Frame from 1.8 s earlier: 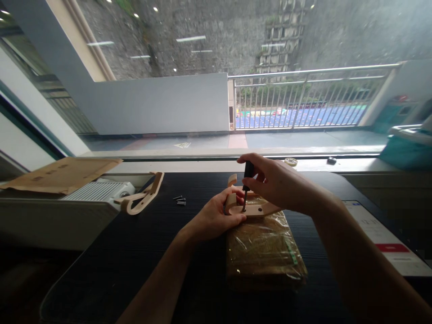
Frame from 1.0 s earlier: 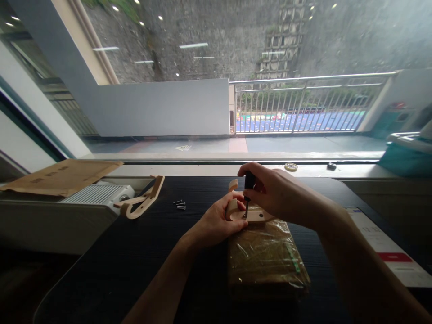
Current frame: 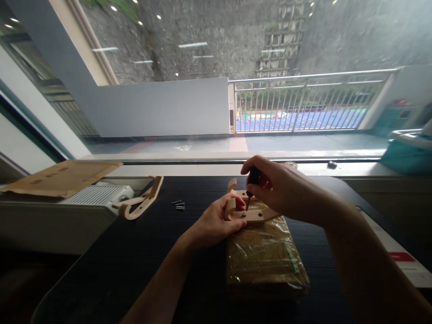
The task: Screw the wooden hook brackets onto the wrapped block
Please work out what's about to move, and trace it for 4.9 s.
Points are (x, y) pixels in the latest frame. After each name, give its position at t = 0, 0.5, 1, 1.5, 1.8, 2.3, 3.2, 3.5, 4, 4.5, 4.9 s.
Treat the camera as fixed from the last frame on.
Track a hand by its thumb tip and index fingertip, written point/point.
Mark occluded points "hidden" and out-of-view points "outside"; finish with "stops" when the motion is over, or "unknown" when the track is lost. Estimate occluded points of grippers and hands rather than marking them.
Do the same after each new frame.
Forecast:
right hand: (251, 188)/(243, 177) (247, 190)/(238, 182) (245, 186)/(239, 174) (243, 184)/(239, 175) (248, 188)/(235, 183) (248, 184)/(239, 175) (246, 187)/(234, 183) (245, 184)/(238, 181) (246, 190)/(234, 187) (246, 181)/(238, 174) (247, 187)/(235, 179)

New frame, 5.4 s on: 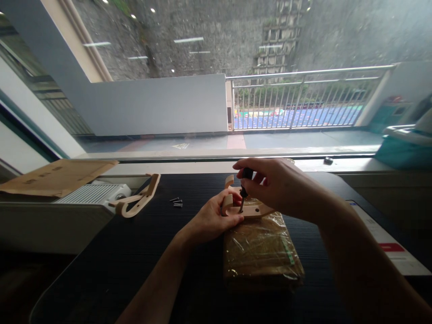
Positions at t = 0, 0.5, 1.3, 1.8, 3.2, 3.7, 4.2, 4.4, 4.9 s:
black-handled screwdriver: (245, 185) (247, 183) (249, 182) (244, 189) (238, 192) (238, 191) (238, 191) (238, 192) (240, 188)
right hand: (245, 182)/(234, 173) (245, 177)/(239, 171) (245, 174)/(244, 173) (245, 186)/(248, 190) (240, 190)/(240, 192) (244, 188)/(243, 193) (241, 188)/(239, 192) (241, 187)/(239, 192) (247, 188)/(242, 189)

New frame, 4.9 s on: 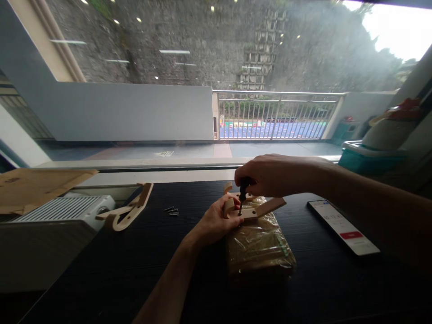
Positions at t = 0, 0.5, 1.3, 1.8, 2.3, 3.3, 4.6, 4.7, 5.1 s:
left hand: (244, 220)/(242, 208) (244, 220)/(241, 207) (244, 220)/(241, 207) (243, 219)/(241, 206) (244, 220)/(240, 208) (244, 219)/(240, 208) (235, 217)/(233, 211) stops

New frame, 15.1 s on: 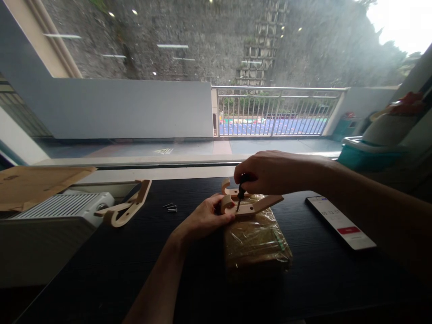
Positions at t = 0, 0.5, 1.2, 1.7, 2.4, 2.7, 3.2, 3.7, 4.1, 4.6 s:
black-handled screwdriver: (242, 190) (242, 190) (243, 192) (250, 197) (245, 195) stops
right hand: (244, 187)/(243, 192) (239, 182)/(245, 187) (246, 186)/(246, 191) (255, 191)/(255, 195) (248, 189)/(250, 195) (245, 191)/(250, 198) (240, 192)/(243, 199) (245, 191)/(245, 196) (242, 188)/(248, 195) (246, 188)/(249, 196)

